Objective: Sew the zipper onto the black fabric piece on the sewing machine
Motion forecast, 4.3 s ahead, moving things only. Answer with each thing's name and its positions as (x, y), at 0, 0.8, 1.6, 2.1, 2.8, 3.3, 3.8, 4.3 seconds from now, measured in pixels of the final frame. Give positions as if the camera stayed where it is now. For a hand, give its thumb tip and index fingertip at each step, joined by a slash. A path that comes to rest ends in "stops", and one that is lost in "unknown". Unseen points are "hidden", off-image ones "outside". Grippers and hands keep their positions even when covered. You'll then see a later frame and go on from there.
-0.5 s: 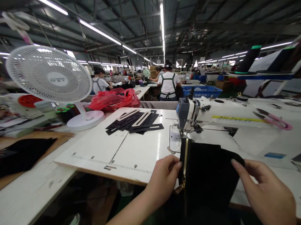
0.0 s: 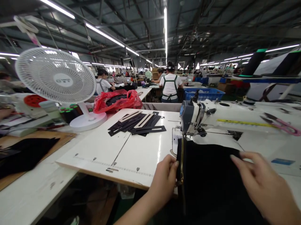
black fabric piece with gold zipper: (211, 184) (211, 184) (211, 177) (210, 170) (209, 169) (208, 166) (211, 174) (212, 170)
black slotted zipper trim strip: (149, 130) (149, 130) (149, 130) (149, 130) (167, 150) (178, 164) (165, 164) (191, 171)
left hand: (179, 163)/(179, 171) (190, 201)/(186, 192) (195, 191)/(191, 150) (194, 191)/(191, 148) (163, 147)/(166, 146) (173, 173)/(178, 162) (166, 152)/(174, 147) (187, 159)/(191, 154)

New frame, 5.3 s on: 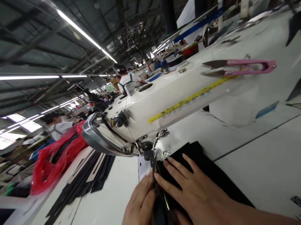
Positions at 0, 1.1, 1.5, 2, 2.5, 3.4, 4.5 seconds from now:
black fabric piece with gold zipper: (198, 184) (189, 184) (185, 175) (177, 160) (178, 163) (178, 159) (175, 157)
black slotted zipper trim strip: (165, 197) (151, 209) (149, 200) (148, 177) (149, 179) (150, 176) (145, 181)
left hand: (155, 201)/(161, 183) (156, 189)/(160, 178) (154, 178)/(157, 169) (152, 173)/(157, 165) (153, 175)/(159, 165) (157, 168)/(159, 164) (152, 168)/(156, 165)
right hand: (174, 205)/(155, 175) (180, 197)/(154, 179) (175, 185)/(154, 169) unknown

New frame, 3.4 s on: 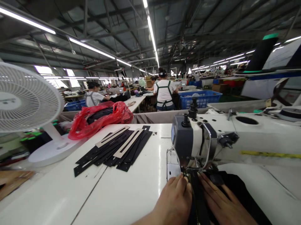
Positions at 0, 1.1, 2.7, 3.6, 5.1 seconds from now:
black fabric piece with gold zipper: (223, 199) (225, 195) (220, 193) (219, 185) (212, 172)
black slotted zipper trim strip: (198, 199) (198, 201) (196, 194) (195, 183) (192, 175)
left hand: (190, 190)/(192, 187) (190, 188)/(193, 187) (191, 202)/(193, 195) (190, 193)/(191, 190) (185, 183)/(186, 181)
right hand: (210, 210)/(196, 185) (209, 201)/(191, 177) (201, 179)/(198, 180) (211, 197)/(195, 186) (202, 176)/(199, 180)

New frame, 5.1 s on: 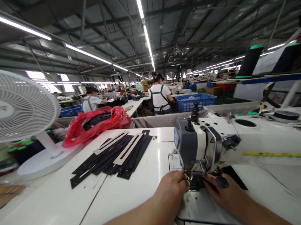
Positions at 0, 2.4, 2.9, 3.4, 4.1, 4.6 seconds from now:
black fabric piece with gold zipper: (215, 175) (229, 202) (236, 209) (234, 208) (237, 206) (240, 203)
black slotted zipper trim strip: (196, 179) (230, 190) (235, 189) (232, 188) (232, 183) (232, 178)
left hand: (189, 188)/(190, 186) (211, 211)/(210, 210) (188, 190)/(190, 188) (192, 190)/(191, 191) (194, 189)/(194, 191) (194, 183)/(192, 188)

